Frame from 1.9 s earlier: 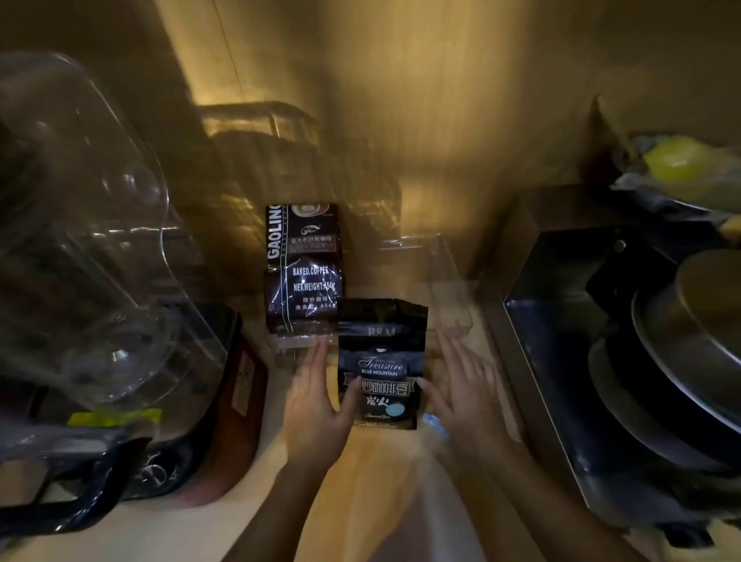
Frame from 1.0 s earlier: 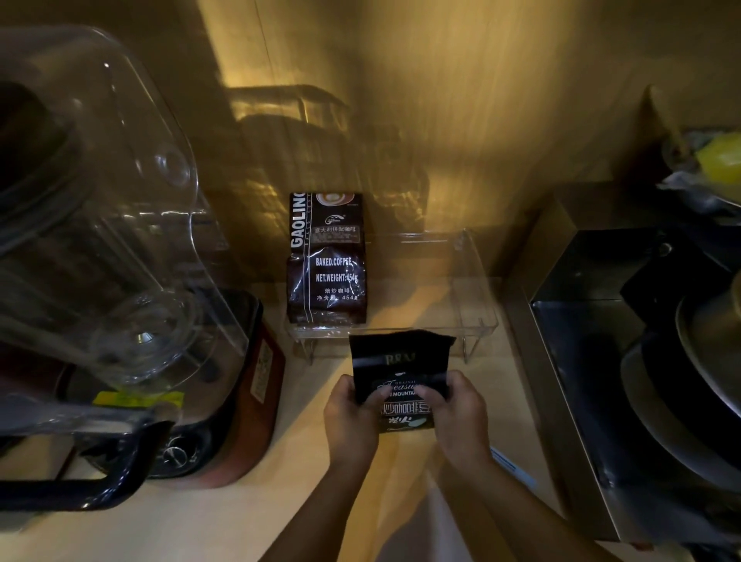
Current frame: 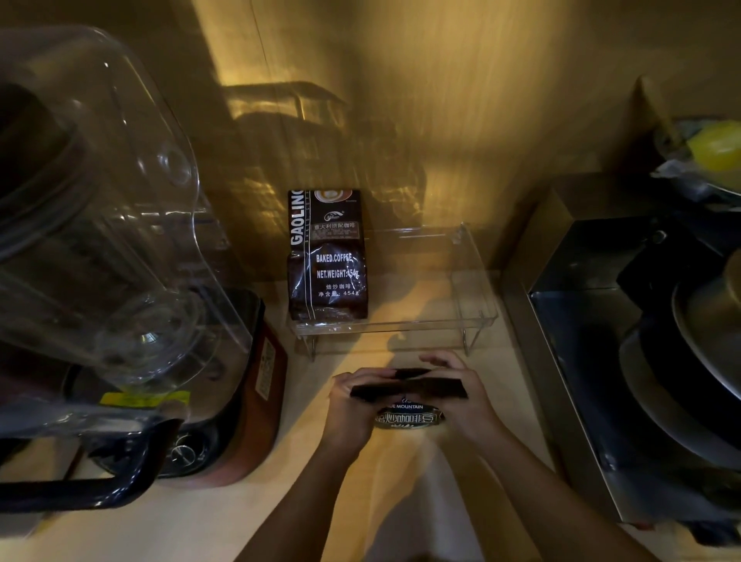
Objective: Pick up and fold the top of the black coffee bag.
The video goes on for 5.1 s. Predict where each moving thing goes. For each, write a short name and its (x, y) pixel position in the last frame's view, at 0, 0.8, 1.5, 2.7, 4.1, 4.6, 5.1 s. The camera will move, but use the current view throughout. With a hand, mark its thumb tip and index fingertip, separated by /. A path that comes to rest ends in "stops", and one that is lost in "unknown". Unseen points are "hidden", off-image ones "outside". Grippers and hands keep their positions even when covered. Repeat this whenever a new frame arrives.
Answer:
black coffee bag: (409, 400) (403, 375) (403, 375) (405, 404) (407, 396) (400, 389) (382, 400)
left hand: (399, 396)/(397, 370) (382, 387)/(385, 378) (368, 366)/(360, 377) (383, 379)/(390, 375) (414, 360)/(391, 371) (372, 354)/(358, 363) (348, 366)/(356, 366)
right hand: (412, 401)/(413, 369) (421, 376)/(413, 368) (433, 358)/(432, 364) (421, 376)/(409, 370) (434, 340)/(445, 361) (438, 342)/(442, 354) (383, 368)/(374, 364)

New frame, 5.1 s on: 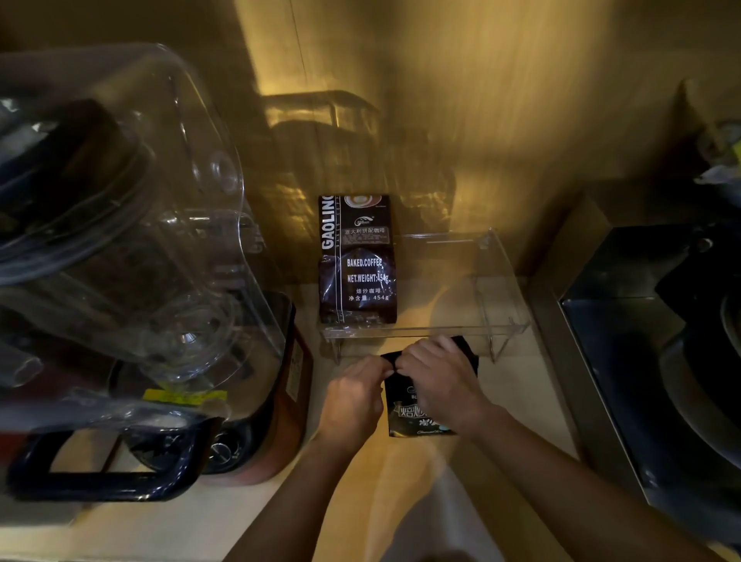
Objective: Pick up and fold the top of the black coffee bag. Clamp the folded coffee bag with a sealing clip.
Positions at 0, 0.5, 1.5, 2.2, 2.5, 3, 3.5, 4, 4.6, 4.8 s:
black coffee bag: (412, 406) (429, 398) (452, 403) (453, 405) (457, 407) (455, 412) (453, 409) (433, 398) (438, 401) (440, 402)
light blue sealing clip: (521, 448) (521, 448) (521, 448) (517, 410) (523, 396) (509, 399) (504, 398) (500, 384) (522, 358) (506, 369)
left hand: (378, 370)/(386, 371) (384, 364)/(389, 367) (454, 363)/(459, 364) (436, 377)/(464, 376) (482, 388)/(477, 369) (469, 380)/(472, 375) (468, 368)/(468, 380) (455, 345)/(454, 363) (436, 360)/(453, 365) (438, 361)/(446, 356)
right hand: (413, 373)/(404, 368) (457, 359)/(472, 369) (486, 387)/(489, 379) (521, 422)/(512, 411) (519, 398)/(508, 384) (487, 411)/(487, 394) (505, 409)/(489, 381) (493, 403)/(478, 377) (518, 373)/(520, 364) (505, 384)/(505, 372)

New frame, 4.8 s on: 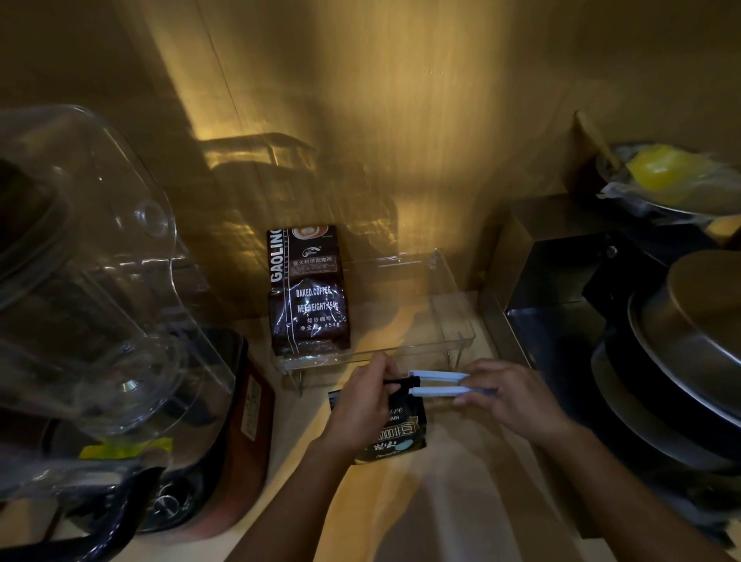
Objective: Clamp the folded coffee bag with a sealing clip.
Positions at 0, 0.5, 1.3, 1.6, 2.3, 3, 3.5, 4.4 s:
light blue sealing clip: (449, 384) (443, 382) (424, 381) (436, 380) (416, 394) (380, 398) (387, 399) (383, 393)
left hand: (392, 382)/(396, 377) (391, 375)/(396, 378) (404, 384)/(408, 375) (409, 380)/(411, 372) (393, 401)/(398, 393) (400, 386)/(404, 390) (400, 385)/(400, 391) (390, 391)/(388, 366)
right hand: (456, 398)/(455, 386) (450, 393)/(442, 369) (426, 391)/(424, 372) (446, 388)/(448, 378) (417, 399)/(421, 387) (413, 404)/(411, 388) (417, 405)/(415, 395) (416, 400)/(414, 385)

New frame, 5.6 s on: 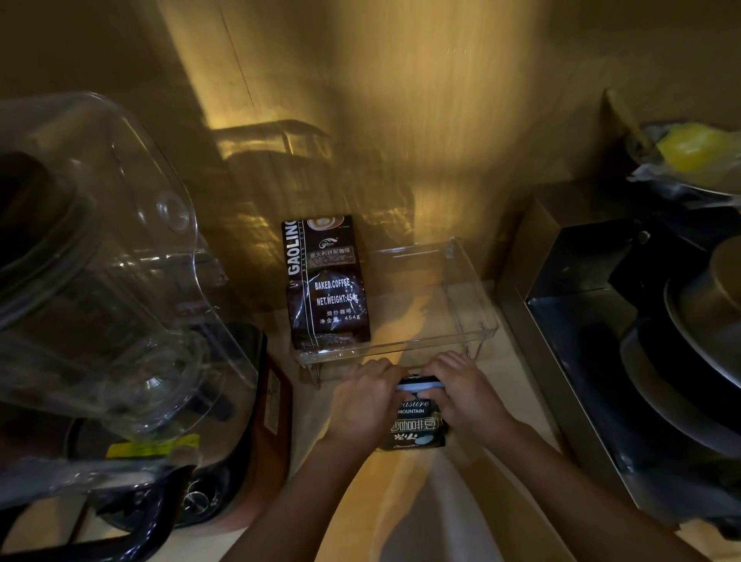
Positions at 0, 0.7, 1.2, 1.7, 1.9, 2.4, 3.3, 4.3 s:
black coffee bag: (413, 418) (413, 415) (415, 415) (406, 416) (405, 418) (403, 419) stops
light blue sealing clip: (410, 384) (411, 381) (412, 384) (403, 386) (401, 387) stops
left hand: (405, 379)/(406, 363) (396, 381)/(403, 366) (398, 380)/(400, 370) (394, 389)/(388, 376) (394, 388)/(389, 378) (386, 394)/(379, 381) (375, 401)/(368, 390) (380, 406)/(371, 392)
right hand: (424, 383)/(427, 376) (426, 380)/(423, 370) (426, 385)/(422, 373) (423, 390)/(417, 369) (409, 389)/(405, 368) (413, 393)/(409, 375) (395, 394)/(396, 379) (396, 400)/(395, 372)

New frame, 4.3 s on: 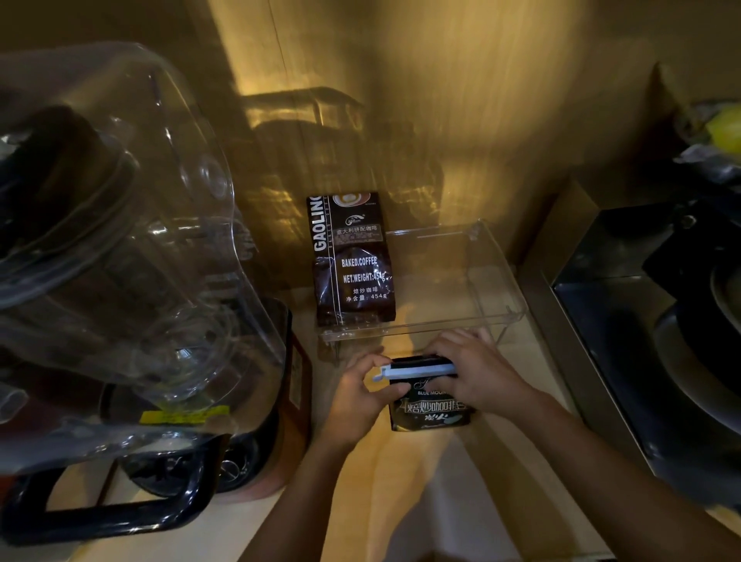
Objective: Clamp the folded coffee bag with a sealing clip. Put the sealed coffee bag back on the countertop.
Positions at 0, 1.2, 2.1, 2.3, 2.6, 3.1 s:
black coffee bag: (426, 401) (448, 337) (457, 197) (438, 211) (434, 210) (457, 192)
light blue sealing clip: (426, 371) (443, 304) (453, 162) (431, 179) (427, 170) (439, 150)
left hand: (406, 385)/(397, 370) (434, 387)/(411, 332) (443, 227)/(423, 199) (430, 218)/(402, 204) (421, 213)/(398, 208) (450, 168)/(433, 161)
right hand: (422, 379)/(421, 352) (462, 390)/(459, 329) (464, 241)/(466, 204) (449, 250)/(453, 214) (444, 243)/(450, 215) (469, 220)/(470, 217)

